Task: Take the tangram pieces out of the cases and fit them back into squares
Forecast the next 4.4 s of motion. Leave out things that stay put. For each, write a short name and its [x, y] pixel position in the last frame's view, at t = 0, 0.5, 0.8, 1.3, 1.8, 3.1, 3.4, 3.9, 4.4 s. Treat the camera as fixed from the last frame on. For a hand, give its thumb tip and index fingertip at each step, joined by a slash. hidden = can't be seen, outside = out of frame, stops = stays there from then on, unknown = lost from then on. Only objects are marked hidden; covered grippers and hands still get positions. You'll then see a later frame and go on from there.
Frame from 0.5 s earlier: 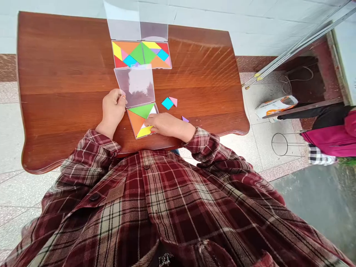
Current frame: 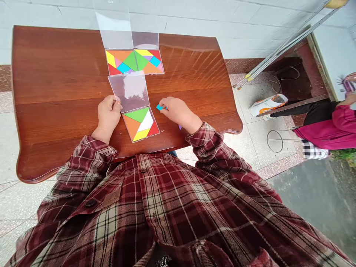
blue square tangram piece: [160, 108] [161, 107] [161, 109] [149, 119] [147, 122] stops
right hand: [162, 111]/[159, 109] [162, 112]/[163, 105] [163, 114]/[163, 105] [153, 124]/[149, 116] [151, 126]/[148, 118] [169, 108]/[169, 104] [168, 106]/[167, 104] [169, 107]/[167, 106] [166, 109]/[164, 109]

